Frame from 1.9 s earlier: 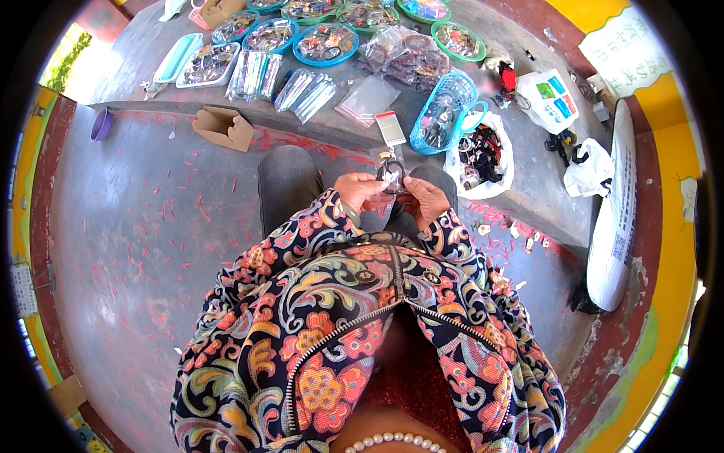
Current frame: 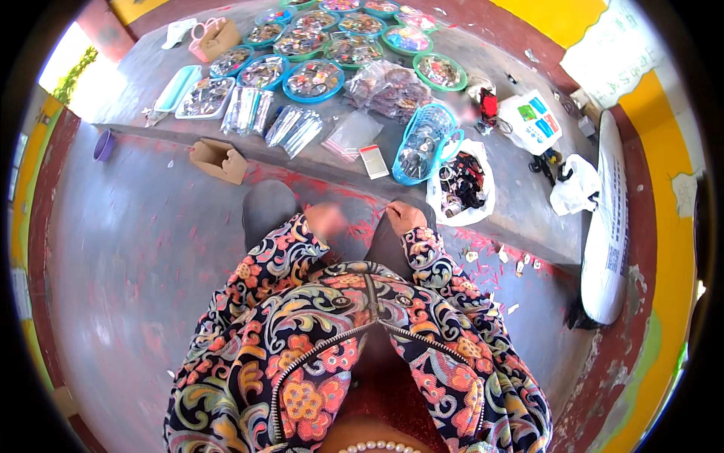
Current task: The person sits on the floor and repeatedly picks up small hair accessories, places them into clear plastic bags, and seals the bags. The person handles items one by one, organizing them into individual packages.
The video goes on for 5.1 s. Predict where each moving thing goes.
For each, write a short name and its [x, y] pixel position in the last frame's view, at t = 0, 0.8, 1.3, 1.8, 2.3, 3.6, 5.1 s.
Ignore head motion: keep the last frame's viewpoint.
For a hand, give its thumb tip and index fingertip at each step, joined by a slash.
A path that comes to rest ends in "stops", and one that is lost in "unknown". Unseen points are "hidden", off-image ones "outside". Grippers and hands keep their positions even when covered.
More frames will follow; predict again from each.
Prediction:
stack of small plastic bags with a red strip: [373, 162] [373, 162] [372, 152] [365, 159] [336, 197] [340, 215] [342, 221]
left hand: [333, 207]/[336, 215] [339, 157]/[341, 170] [334, 171]/[337, 184] [336, 166]/[339, 178] [367, 206]/[378, 200] [367, 217]/[374, 217] [364, 231]/[372, 216]
right hand: [389, 209]/[389, 208] [381, 192]/[383, 187] [376, 183]/[377, 188] [381, 177]/[380, 183] [392, 193]/[388, 186] [384, 202]/[388, 199] [377, 207]/[379, 206]

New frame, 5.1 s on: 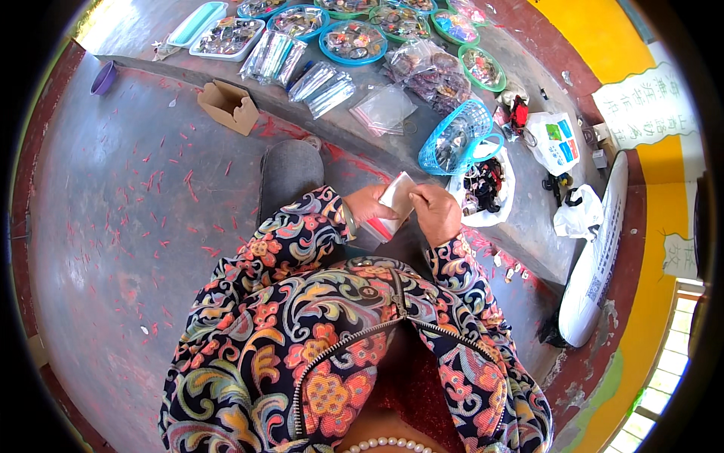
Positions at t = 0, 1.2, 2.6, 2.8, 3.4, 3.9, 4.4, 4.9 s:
stack of small plastic bags with a red strip: [391, 207] [388, 214] [400, 143] stops
single small clear plastic bag: hidden hidden [389, 152] [398, 167] [393, 178] [399, 187] [397, 193] [394, 202]
left hand: [397, 218]/[406, 202] [374, 223]/[385, 213] [386, 202]/[385, 203] [385, 201]/[385, 199] [381, 177]/[387, 179] [386, 188]/[393, 189] stops
right hand: [417, 195]/[418, 195] [403, 214]/[397, 203] [428, 156]/[415, 159] [430, 176]/[425, 175] [405, 202]/[398, 197] [407, 203]/[405, 200] [405, 204]/[408, 203] [400, 208]/[409, 211]

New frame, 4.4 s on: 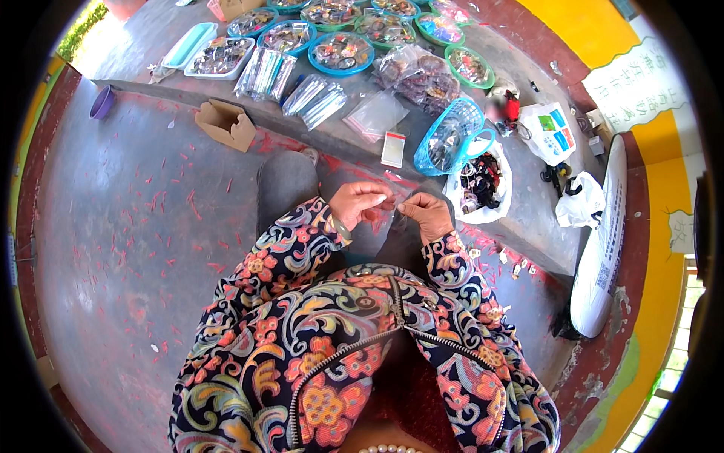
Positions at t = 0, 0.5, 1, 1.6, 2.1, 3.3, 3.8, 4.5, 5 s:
single small clear plastic bag: [393, 197] [390, 206] [388, 214] [390, 231] [389, 196] [393, 199] [386, 204] [386, 206] [377, 203]
left hand: [380, 196]/[389, 193] [378, 197]/[388, 189] [381, 208]/[389, 203] [386, 232]/[386, 226] [382, 198]/[383, 199] [381, 193]/[384, 194] [386, 205]/[382, 207] [387, 205]/[384, 206] [378, 204]/[367, 203]
right hand: [401, 207]/[404, 206] [396, 211]/[406, 214] [392, 222]/[402, 221] [397, 239]/[406, 233] [411, 198]/[405, 196] [400, 207]/[396, 211] [398, 201]/[393, 210] [403, 196]/[396, 199] [394, 211]/[386, 202]

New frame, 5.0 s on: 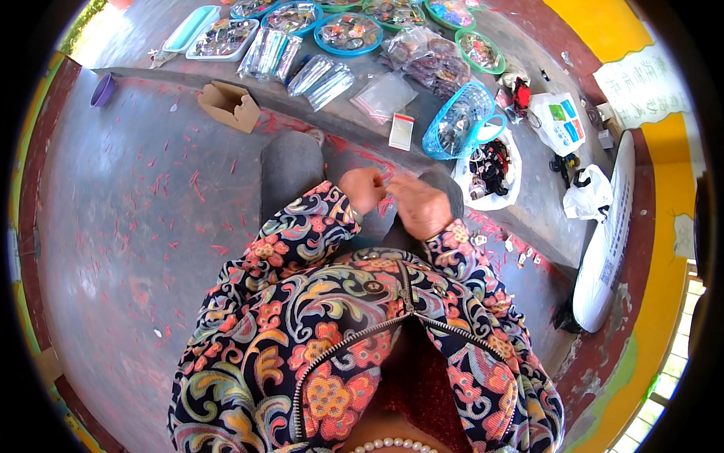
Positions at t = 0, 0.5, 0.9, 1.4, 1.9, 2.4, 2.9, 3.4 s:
single small clear plastic bag: [387, 187] [390, 188] [397, 192] [392, 175] [395, 178] stops
left hand: [387, 188]/[376, 186] [390, 191]/[382, 189] [395, 184]/[396, 177] [384, 169]/[391, 168] [386, 171]/[399, 171] [390, 171]/[405, 171] [386, 170]/[397, 171] [393, 176]/[395, 160]
right hand: [404, 196]/[396, 186] [395, 206]/[395, 201] [396, 200]/[396, 200] [417, 182]/[400, 179] [425, 180]/[406, 176] [425, 180]/[402, 173] [421, 182]/[401, 172] [407, 192]/[403, 181]

